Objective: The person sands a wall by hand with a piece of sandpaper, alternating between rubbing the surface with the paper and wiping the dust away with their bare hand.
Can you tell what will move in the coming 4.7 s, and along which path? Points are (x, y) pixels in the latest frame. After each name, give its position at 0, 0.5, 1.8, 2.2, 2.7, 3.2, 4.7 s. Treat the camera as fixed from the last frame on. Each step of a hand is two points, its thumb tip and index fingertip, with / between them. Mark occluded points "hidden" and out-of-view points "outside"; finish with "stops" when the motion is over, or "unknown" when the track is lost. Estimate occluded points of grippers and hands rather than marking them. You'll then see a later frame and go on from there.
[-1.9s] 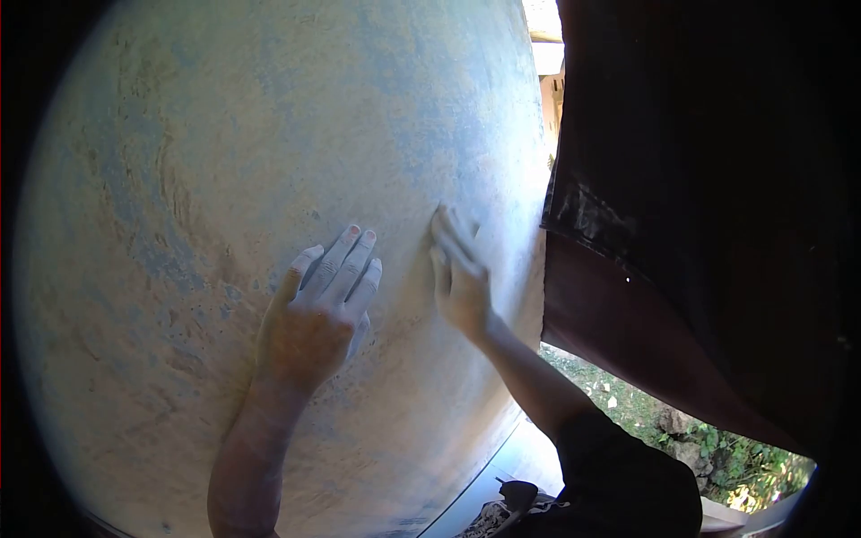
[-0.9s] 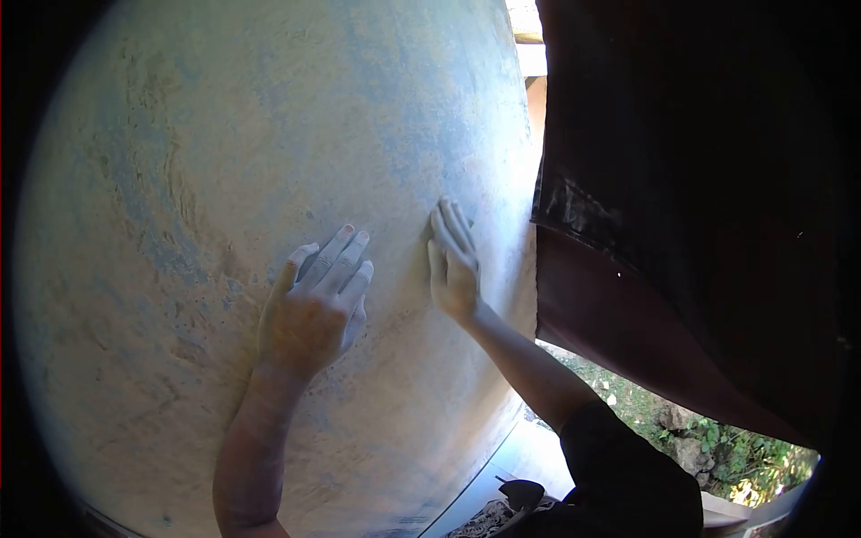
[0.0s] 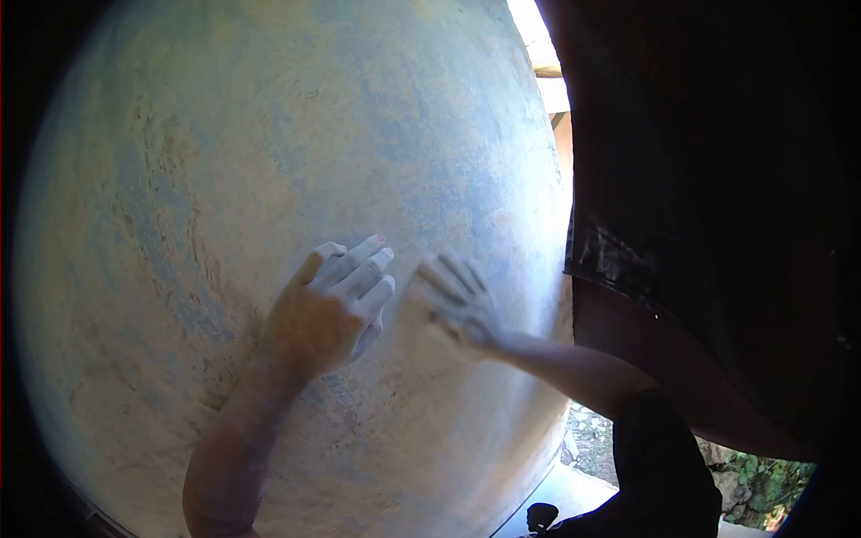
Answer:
folded grey sandpaper piece: (439, 288) (436, 297) (458, 256) (448, 178) (464, 176) (497, 161) (473, 232)
left hand: (369, 302)/(381, 280) (380, 305)/(392, 285) (372, 280)/(394, 235) (369, 273)/(391, 232) (376, 262)/(395, 226) (377, 264)/(394, 228) (392, 267)/(405, 236)
right hand: (421, 324)/(409, 279) (424, 331)/(402, 289) (451, 287)/(424, 260) (428, 200)/(427, 153) (444, 197)/(446, 150) (474, 160)/(490, 129) (453, 253)/(454, 206)

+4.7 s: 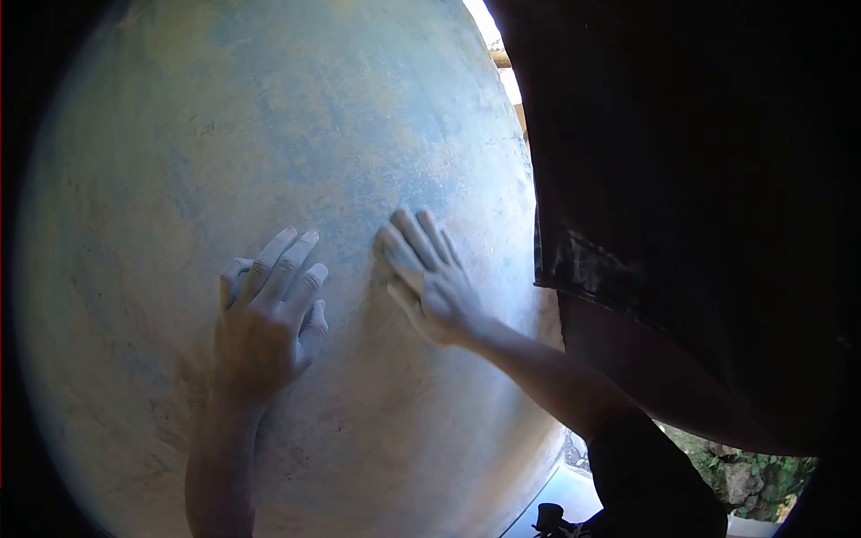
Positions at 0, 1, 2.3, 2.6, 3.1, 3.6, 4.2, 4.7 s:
folded grey sandpaper piece: (408, 253) (376, 209) (375, 331) (449, 160) (420, 269) (419, 334) (389, 291) (399, 248)
left hand: (305, 307)/(313, 273) (320, 299)/(326, 270) (323, 304)/(323, 276) (328, 311)/(327, 289) (329, 312)/(329, 286) (340, 297)/(344, 267) (307, 316)/(306, 268) (279, 315)/(271, 259)
right hand: (385, 280)/(385, 224) (361, 247)/(347, 187) (367, 355)/(334, 326) (425, 170)/(427, 132) (410, 301)/(387, 268) (418, 356)/(387, 330) (374, 315)/(352, 279) (389, 260)/(392, 224)

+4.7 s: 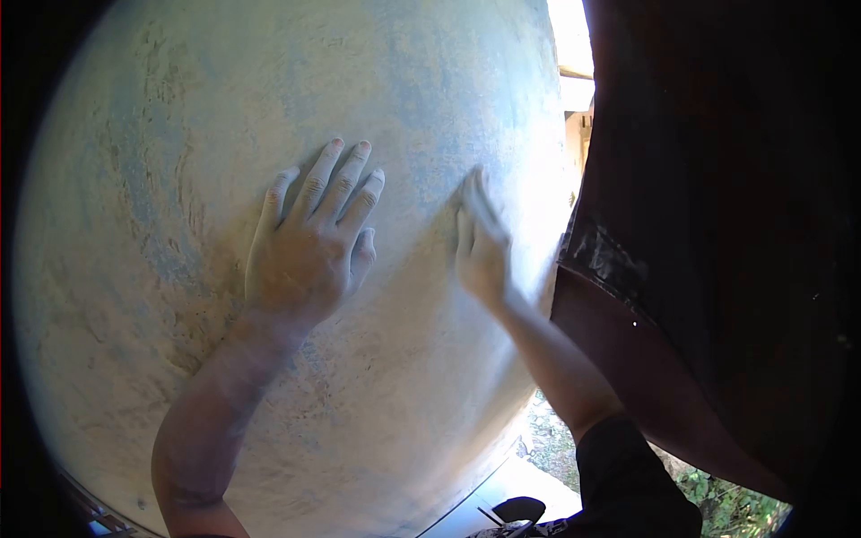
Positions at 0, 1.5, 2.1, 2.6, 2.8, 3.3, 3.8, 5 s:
folded grey sandpaper piece: (475, 199) (472, 233) (445, 256) (406, 219) (492, 136) (436, 141) (372, 218) (394, 176)
left hand: (360, 231)/(375, 171) (379, 265)/(392, 224) (383, 263)/(396, 226) (359, 247)/(371, 212) (269, 201)/(277, 155) (265, 239)/(278, 191) (264, 237)/(272, 191) (298, 236)/(313, 191)
right hand: (465, 207)/(472, 177) (461, 249)/(474, 226) (420, 284)/(404, 252) (388, 241)/(383, 190) (472, 142)/(481, 107) (411, 152)/(423, 112) (348, 259)/(332, 215) (377, 212)/(358, 162)

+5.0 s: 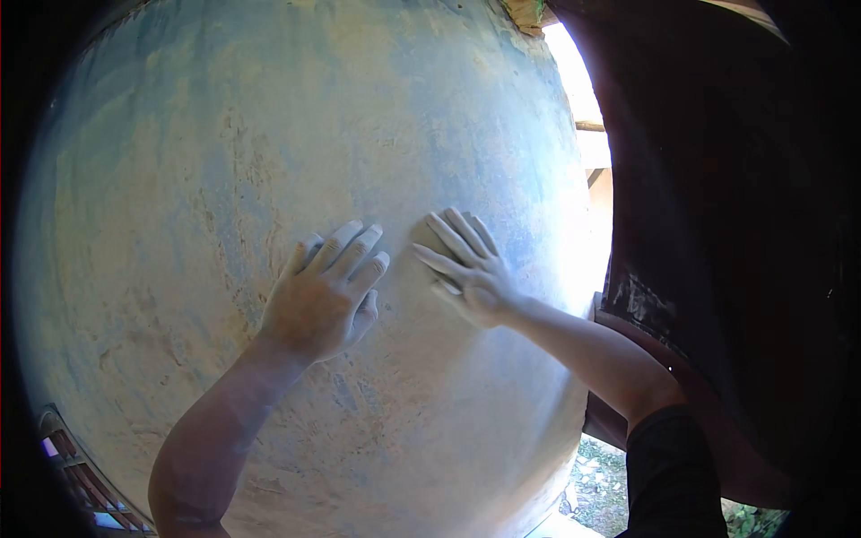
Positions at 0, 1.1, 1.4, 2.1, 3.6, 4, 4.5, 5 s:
folded grey sandpaper piece: (443, 245) (450, 210) (519, 149) (447, 167) (498, 157) (503, 156) (482, 174) (454, 184)
left hand: (366, 294)/(378, 258) (376, 254)/(383, 222) (343, 223)/(351, 182) (362, 225)/(374, 186) (368, 222)/(376, 194) (371, 222)/(378, 196) (375, 212)/(379, 190) (374, 215)/(380, 194)
right hand: (430, 276)/(412, 234) (438, 237)/(425, 192) (508, 151)/(511, 124) (428, 190)/(420, 148) (491, 161)/(490, 129) (494, 170)/(485, 138) (471, 195)/(458, 163) (443, 218)/(424, 192)

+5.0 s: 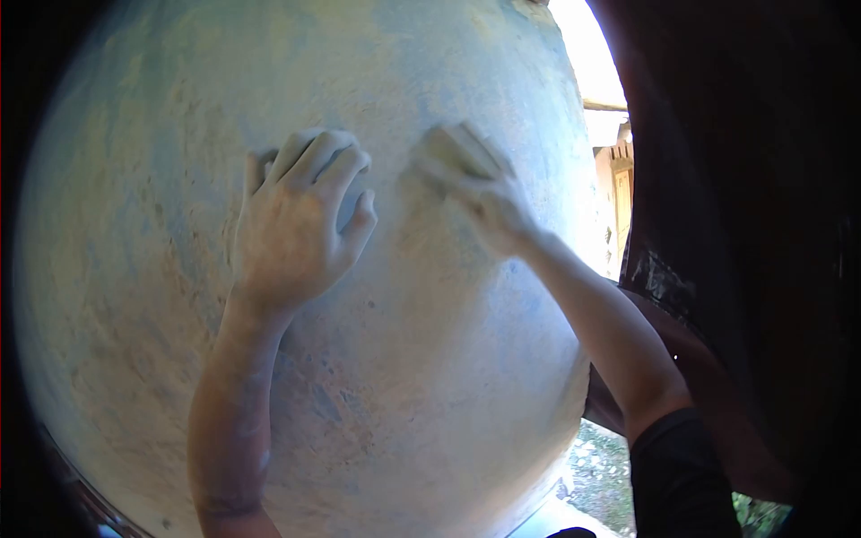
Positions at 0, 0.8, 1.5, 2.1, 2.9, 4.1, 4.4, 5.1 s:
folded grey sandpaper piece: (451, 156) (431, 181) (411, 225) (454, 236) (465, 152) (468, 134) (469, 227) (448, 202)
left hand: (352, 195)/(358, 168) (350, 238)/(353, 205) (350, 254)/(362, 218) (357, 264)/(365, 229) (370, 256)/(374, 222) (372, 254)/(377, 226) (378, 261)/(383, 233) (379, 260)/(383, 227)
right hand: (437, 196)/(414, 166) (421, 218)/(396, 194) (407, 267)/(379, 257) (418, 274)/(405, 244) (449, 157)/(445, 134) (465, 139)/(464, 112) (449, 243)/(438, 211) (417, 227)/(412, 173)

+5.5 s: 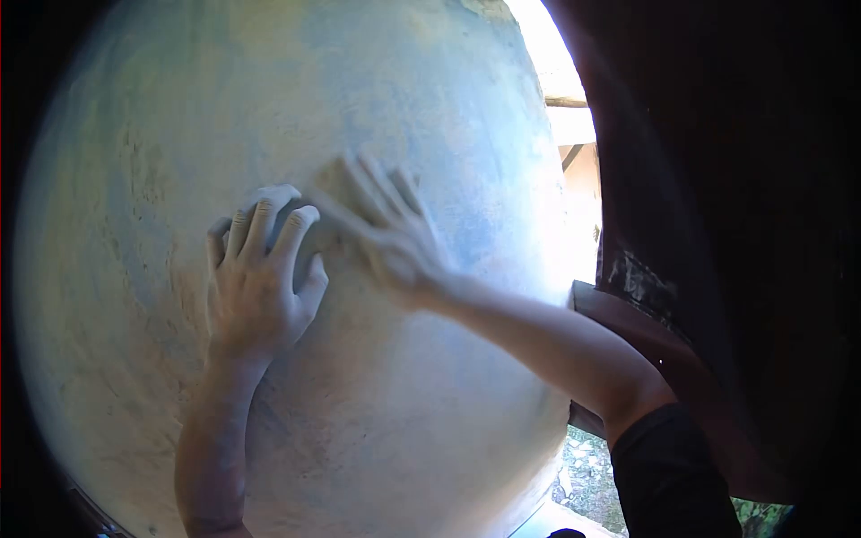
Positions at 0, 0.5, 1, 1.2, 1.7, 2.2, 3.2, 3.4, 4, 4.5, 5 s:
folded grey sandpaper piece: (357, 195) (479, 110) (457, 255) (508, 100) (480, 210) (472, 214) (524, 98) (476, 190) (493, 164) (511, 119) (532, 107)
left hand: (308, 256)/(307, 215) (324, 238)/(327, 197) (382, 220)/(399, 165) (402, 209)/(420, 158) (424, 209)/(439, 164) (431, 212)/(437, 173) (428, 216)/(438, 176) (439, 213)/(441, 171) (452, 181)/(453, 138) (461, 187)/(461, 150) (458, 196)/(462, 157)
right hand: (335, 240)/(315, 183) (461, 114)/(460, 81) (462, 284)/(436, 253) (498, 107)/(492, 76) (477, 244)/(452, 211) (456, 255)/(434, 211) (511, 98)/(516, 69) (460, 219)/(448, 171) (481, 185)/(472, 143) (494, 128)/(498, 91) (519, 111)/(522, 83)

